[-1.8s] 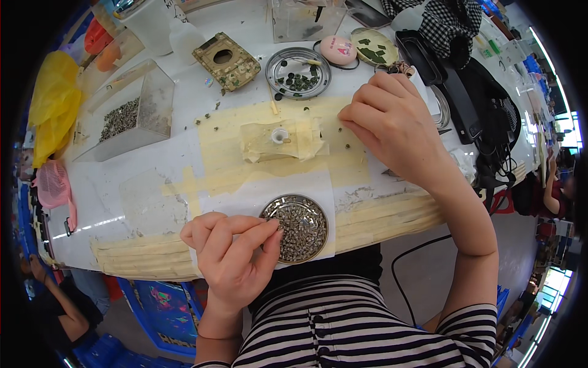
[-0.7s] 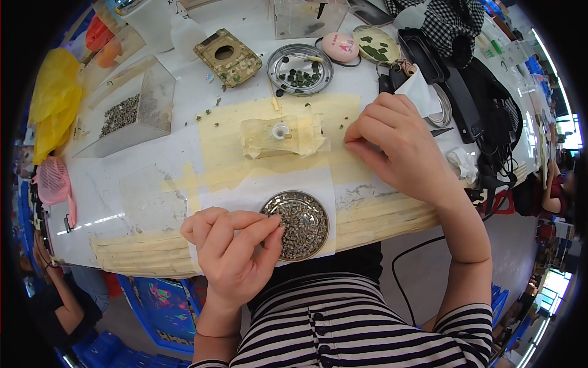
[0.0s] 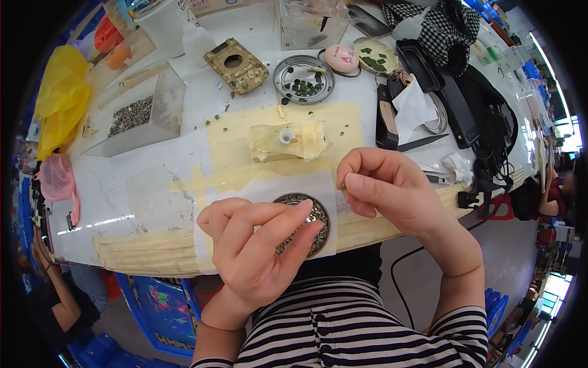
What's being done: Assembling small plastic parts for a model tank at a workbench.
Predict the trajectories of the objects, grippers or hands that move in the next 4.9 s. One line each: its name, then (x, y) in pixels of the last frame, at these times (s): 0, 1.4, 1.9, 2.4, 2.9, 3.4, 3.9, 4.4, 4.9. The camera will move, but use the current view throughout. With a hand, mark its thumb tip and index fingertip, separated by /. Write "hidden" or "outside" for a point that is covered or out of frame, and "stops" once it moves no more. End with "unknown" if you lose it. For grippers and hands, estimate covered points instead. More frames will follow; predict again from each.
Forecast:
tiny olive plastic tank part: (343, 186) hidden hidden hidden hidden hidden hidden (293, 208) (297, 212)
left hand: (309, 226)/(305, 206) (278, 211)/(285, 197) (271, 205)/(292, 201) (298, 231)/(303, 226) (295, 232)/(295, 225) (293, 228)/(294, 223) (288, 224)/(288, 217) (289, 216)/(283, 209) (289, 219)/(285, 212)
right hand: (347, 178)/(338, 190) (328, 214)/(312, 199) (311, 215)/(291, 197) (314, 228)/(307, 214) (319, 230)/(300, 223) (312, 227)/(297, 218) (305, 222)/(287, 207) (306, 213)/(303, 202) (307, 215)/(306, 205)

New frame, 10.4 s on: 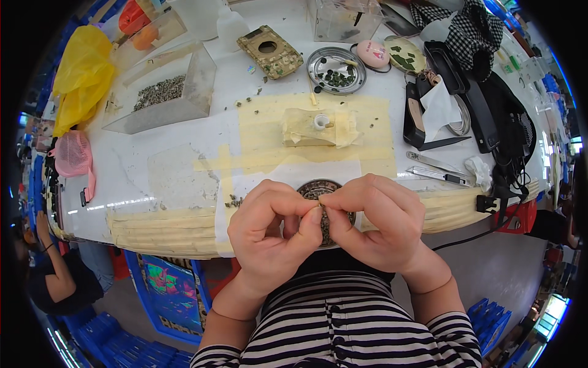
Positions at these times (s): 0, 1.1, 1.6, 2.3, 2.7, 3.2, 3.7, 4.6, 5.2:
tiny olive plastic tank part: (321, 203) (322, 201) (323, 197) (318, 195) (318, 194) (321, 201) (320, 198) (326, 218) (327, 215)
right hand: (330, 206)/(331, 199) (330, 205)/(335, 200) (332, 200)/(334, 189) (332, 205)/(331, 186) (331, 204)/(328, 184) (330, 202)/(330, 196) (335, 201)/(331, 191) (335, 217)/(339, 210) (335, 217)/(340, 207)

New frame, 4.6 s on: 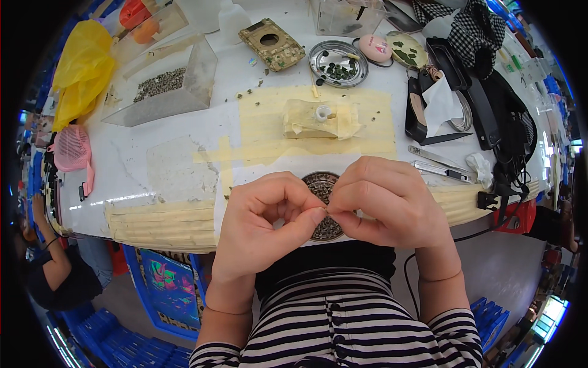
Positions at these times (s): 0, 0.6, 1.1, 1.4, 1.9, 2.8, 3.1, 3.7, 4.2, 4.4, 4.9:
tiny olive plastic tank part: (327, 211) (329, 208) (327, 202) (328, 207) (330, 196) (323, 190) (326, 189) (330, 191) (329, 192) (322, 188) (317, 185)
left hand: (320, 215)/(318, 211) (321, 210)/(319, 210) (319, 208)/(319, 205) (320, 213)/(319, 207) (318, 201)/(318, 196) (316, 199)/(314, 195) (317, 195)/(315, 191) (312, 194)/(321, 186) (313, 197)/(318, 187) (313, 194)/(311, 188) (312, 194)/(309, 192)
right hand: (336, 210)/(341, 202) (337, 211)/(342, 200) (334, 208)/(338, 195) (335, 207)/(342, 200) (335, 196)/(343, 189) (338, 203)/(335, 181) (339, 198)/(334, 180) (338, 195)/(341, 191) (335, 197)/(337, 192) (332, 193)/(335, 188) (331, 193)/(331, 180)

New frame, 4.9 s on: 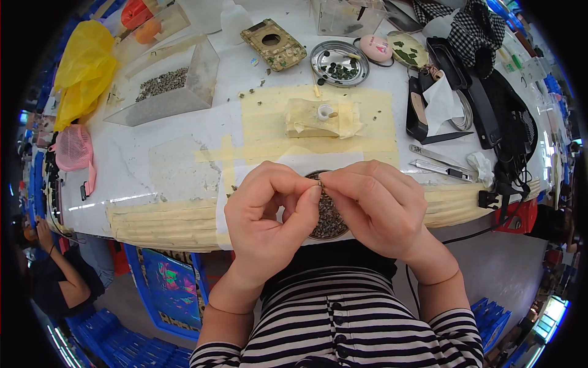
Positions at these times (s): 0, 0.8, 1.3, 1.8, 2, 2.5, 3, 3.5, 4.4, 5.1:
left hand: (315, 192)/(312, 190) (247, 122)/(248, 100) (255, 122)/(264, 103) (246, 119)/(254, 109) (242, 111)/(250, 102) (371, 95)/(375, 96) (377, 91)/(378, 91) (244, 93)/(246, 87) (366, 98)/(365, 93) (252, 127)/(254, 116)
right hand: (333, 191)/(333, 178) (389, 133)/(385, 123) (395, 132)/(395, 122) (411, 124)/(412, 116) (427, 118)/(428, 114) (427, 117)/(429, 113) (429, 121)/(431, 117) (428, 125)/(430, 118) (433, 121)/(432, 117) (442, 119)/(443, 113)

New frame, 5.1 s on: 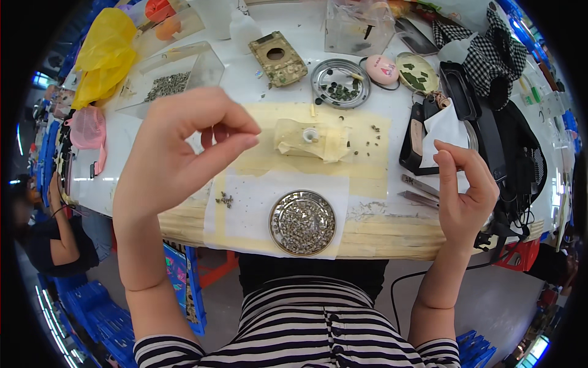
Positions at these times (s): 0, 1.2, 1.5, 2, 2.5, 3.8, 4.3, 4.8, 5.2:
tiny olive plastic tank part: hidden hidden (301, 213) (298, 218) (301, 220) (303, 226) (302, 227) (301, 227) hidden
left hand: (241, 142)/(244, 132) (282, 214)/(287, 205) (286, 211)/(298, 204) (288, 213)/(297, 213) (290, 218)/(296, 214) (296, 227)/(294, 217) (299, 220)/(296, 206) (294, 225)/(293, 215) (291, 215)/(291, 202)
right hand: (441, 151)/(442, 145) (298, 218)/(294, 207) (305, 217)/(305, 205) (302, 223)/(297, 207) (306, 224)/(303, 214) (307, 224)/(304, 222) (312, 215)/(317, 213) (306, 220)/(300, 219) (301, 224)/(306, 220)

